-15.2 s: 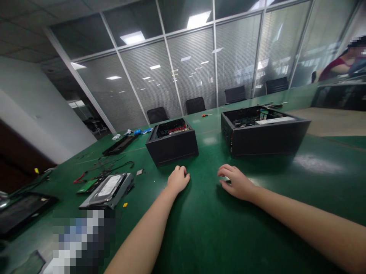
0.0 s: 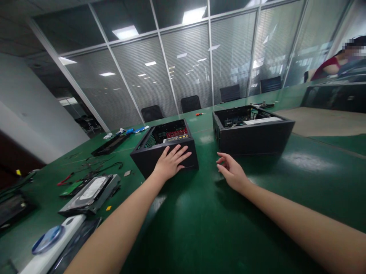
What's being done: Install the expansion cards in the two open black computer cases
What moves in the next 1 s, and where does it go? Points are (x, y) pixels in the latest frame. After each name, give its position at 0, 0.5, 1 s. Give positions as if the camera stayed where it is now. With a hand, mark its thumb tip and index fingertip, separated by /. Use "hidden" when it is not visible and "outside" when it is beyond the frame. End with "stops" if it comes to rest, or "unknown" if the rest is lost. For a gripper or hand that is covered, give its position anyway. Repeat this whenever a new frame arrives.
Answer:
left hand: (183, 165)/(191, 153) (188, 160)/(183, 146) (186, 160)/(183, 148)
right hand: (219, 165)/(217, 155) (216, 168)/(215, 158) (224, 144)/(226, 133)

